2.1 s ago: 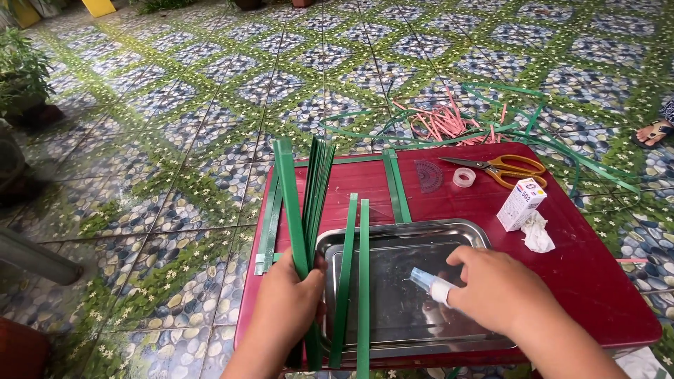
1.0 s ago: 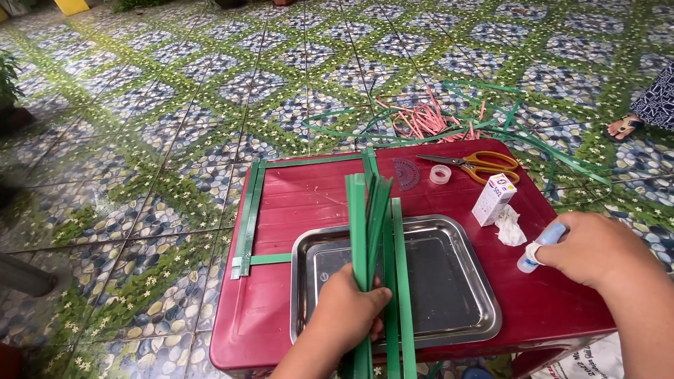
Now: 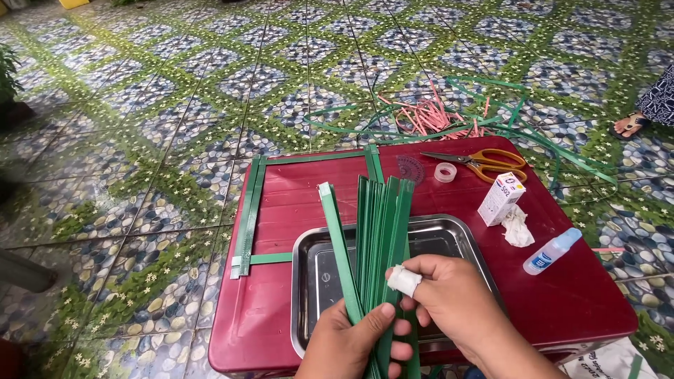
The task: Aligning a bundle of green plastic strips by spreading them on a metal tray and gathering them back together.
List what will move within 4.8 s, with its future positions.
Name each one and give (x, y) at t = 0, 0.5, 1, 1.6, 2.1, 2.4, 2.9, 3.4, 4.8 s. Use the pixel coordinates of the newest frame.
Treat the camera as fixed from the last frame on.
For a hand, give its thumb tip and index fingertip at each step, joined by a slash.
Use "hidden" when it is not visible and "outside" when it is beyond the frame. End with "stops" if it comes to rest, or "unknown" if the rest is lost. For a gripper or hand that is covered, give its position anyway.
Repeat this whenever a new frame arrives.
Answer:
bundle of green plastic strips: (371, 290) (340, 285) (355, 290) (348, 289) (349, 289) (341, 288) (310, 271) (271, 253) (337, 286)
single green plastic strip: hidden hidden (407, 273) (418, 278) (410, 276) (415, 273) (450, 235) (482, 220) (479, 275)
left hand: (393, 305)/(403, 304) (363, 288)/(364, 305) (375, 297)/(382, 290) (372, 293)/(375, 304) (392, 321)/(373, 306) (384, 314)/(365, 303) (348, 287)/(326, 283) (317, 267)/(295, 272) (362, 312)/(346, 307)
right hand: (389, 274)/(387, 283) (440, 266)/(434, 249) (418, 266)/(405, 265) (421, 258)/(412, 259) (415, 256)/(407, 253) (420, 255)/(412, 250) (458, 245)/(454, 227) (485, 215)/(493, 229) (483, 212)/(463, 234)

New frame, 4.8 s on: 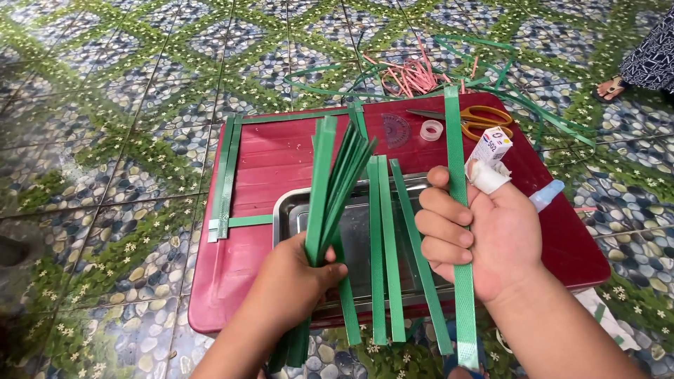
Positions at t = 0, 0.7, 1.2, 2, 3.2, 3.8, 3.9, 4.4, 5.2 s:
bundle of green plastic strips: (316, 244) (391, 254) (381, 254) (396, 262) (349, 244) (297, 241) (299, 241) (305, 238) (297, 236)
single green plastic strip: (460, 226) (477, 216) (480, 212) (478, 213) (474, 217) (478, 208) (478, 207) (475, 207) (470, 199)
left hand: (341, 268)/(325, 264) (440, 355)/(389, 318) (433, 331)/(390, 314) (425, 324)/(399, 327) (393, 287)/(370, 289) (309, 251)/(276, 222) (306, 253)/(286, 229) (310, 251)/(278, 204) (297, 247)/(294, 226)
right hand: (467, 162)/(445, 185) (503, 171)/(489, 181) (504, 169)/(481, 176) (495, 201)/(499, 210) (489, 169)/(474, 180) (490, 166)/(475, 177) (488, 166)/(475, 177) (486, 165)/(469, 178) (470, 172)/(439, 179)

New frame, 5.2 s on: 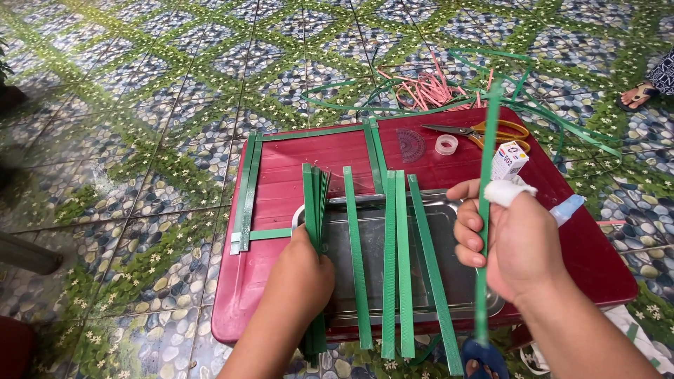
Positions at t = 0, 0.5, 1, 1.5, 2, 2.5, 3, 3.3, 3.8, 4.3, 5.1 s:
bundle of green plastic strips: (315, 251) (301, 250) (301, 247) (323, 257) (306, 252) (342, 261) (352, 265) (318, 265) (344, 271) (329, 267) (327, 269)
single green plastic strip: (485, 216) (488, 238) (461, 242) (413, 260) (470, 253) (462, 247) stops
left hand: (315, 261)/(313, 241) (315, 238)/(311, 242) (319, 248)/(319, 242) (337, 256)/(341, 253) (321, 245)/(328, 236) (350, 256)/(375, 254) (377, 269)/(381, 273) (334, 248)/(340, 244) (369, 272)/(371, 281) (348, 258)/(349, 258) (346, 256)/(347, 249)
right hand: (486, 188)/(454, 196) (486, 222)/(461, 211) (446, 232)/(446, 237) (397, 240)/(384, 250) (466, 223)/(459, 217) (411, 264)/(377, 245) (381, 250)/(372, 254) (410, 248)/(395, 248) (388, 260)/(367, 254) (404, 246)/(389, 239) (396, 243)/(384, 237)

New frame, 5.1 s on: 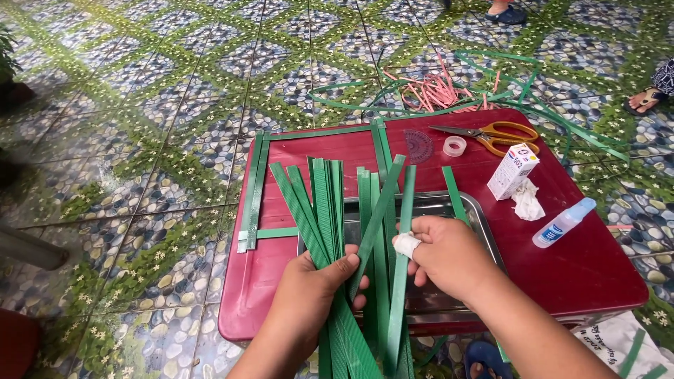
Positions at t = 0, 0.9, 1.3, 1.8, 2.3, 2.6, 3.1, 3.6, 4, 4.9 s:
bundle of green plastic strips: (335, 268) (345, 269) (337, 269) (355, 269) (344, 270) (339, 270) (343, 270) (346, 271) (327, 268) (339, 269)
left hand: (355, 255)/(355, 249) (371, 266)/(369, 271) (362, 255)/(367, 259) (381, 272)/(387, 263) (367, 263)/(371, 258) (368, 262)/(371, 259) (375, 269)/(370, 272) (369, 263)/(375, 259) (355, 251)/(362, 258) (367, 261)/(368, 263)
right hand: (404, 244)/(392, 237) (404, 237)/(404, 226) (419, 222)/(405, 231) (381, 254)/(379, 261) (392, 236)/(386, 235) (398, 244)/(390, 254) (388, 254)/(376, 258) (379, 249)/(370, 250) (389, 245)/(387, 238) (383, 245)/(375, 234)

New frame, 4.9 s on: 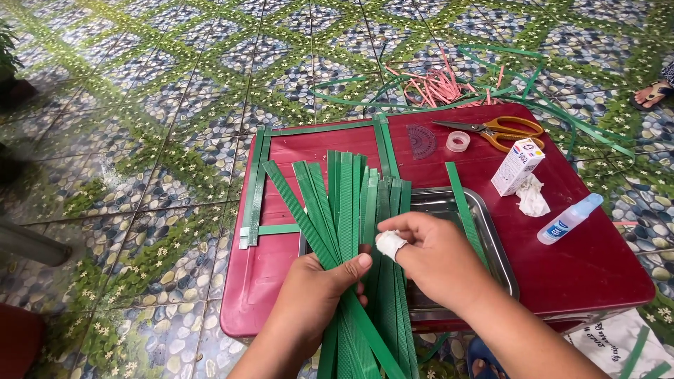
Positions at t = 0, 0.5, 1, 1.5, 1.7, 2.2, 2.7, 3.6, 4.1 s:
bundle of green plastic strips: (340, 265) (341, 264) (340, 265) (337, 265) (327, 264) (337, 264) (323, 265) (339, 271) (327, 272)
left hand: (369, 258)/(370, 259) (372, 260)/(377, 252) (361, 254)/(380, 254) (353, 252)/(372, 255) (344, 244)/(363, 250) (362, 252)/(357, 260) (349, 245)/(362, 248) (372, 261)/(365, 269) (335, 254)/(354, 245)
right hand: (385, 241)/(376, 230) (390, 240)/(386, 250) (391, 237)/(378, 236) (412, 227)/(401, 235) (410, 234)/(400, 246) (394, 244)/(381, 240) (398, 235)/(394, 248) (385, 255)/(366, 248) (391, 236)/(394, 235)

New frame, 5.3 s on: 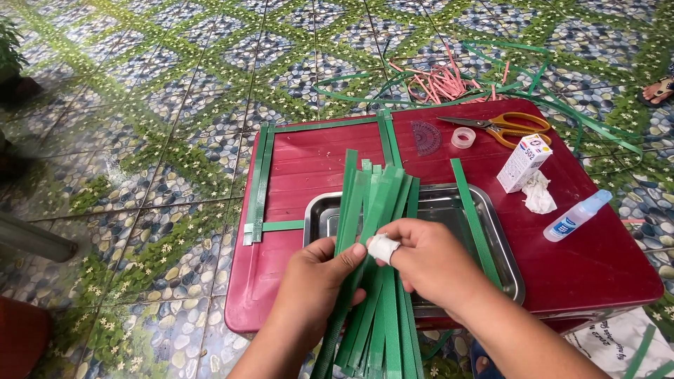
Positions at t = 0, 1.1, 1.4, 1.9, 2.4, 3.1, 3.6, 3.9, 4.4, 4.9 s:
bundle of green plastic strips: (353, 265) (330, 264) (345, 266) (339, 270) (362, 273) (372, 270) (378, 269) (375, 268) (363, 261) (354, 256)
left hand: (364, 247)/(364, 249) (337, 239)/(343, 239) (363, 241)/(362, 235) (331, 239)/(342, 234) (323, 253)/(317, 231) (353, 257)/(337, 234) (367, 258)/(345, 229) (387, 265)/(336, 226) (397, 270)/(324, 223) (378, 270)/(326, 220)
right hand: (376, 247)/(372, 249) (392, 230)/(385, 237) (366, 247)/(362, 243) (386, 229)/(376, 237) (457, 216)/(429, 203) (423, 252)/(410, 238) (420, 250)/(406, 227) (421, 256)/(395, 231) (389, 259)/(373, 238) (393, 260)/(371, 241)

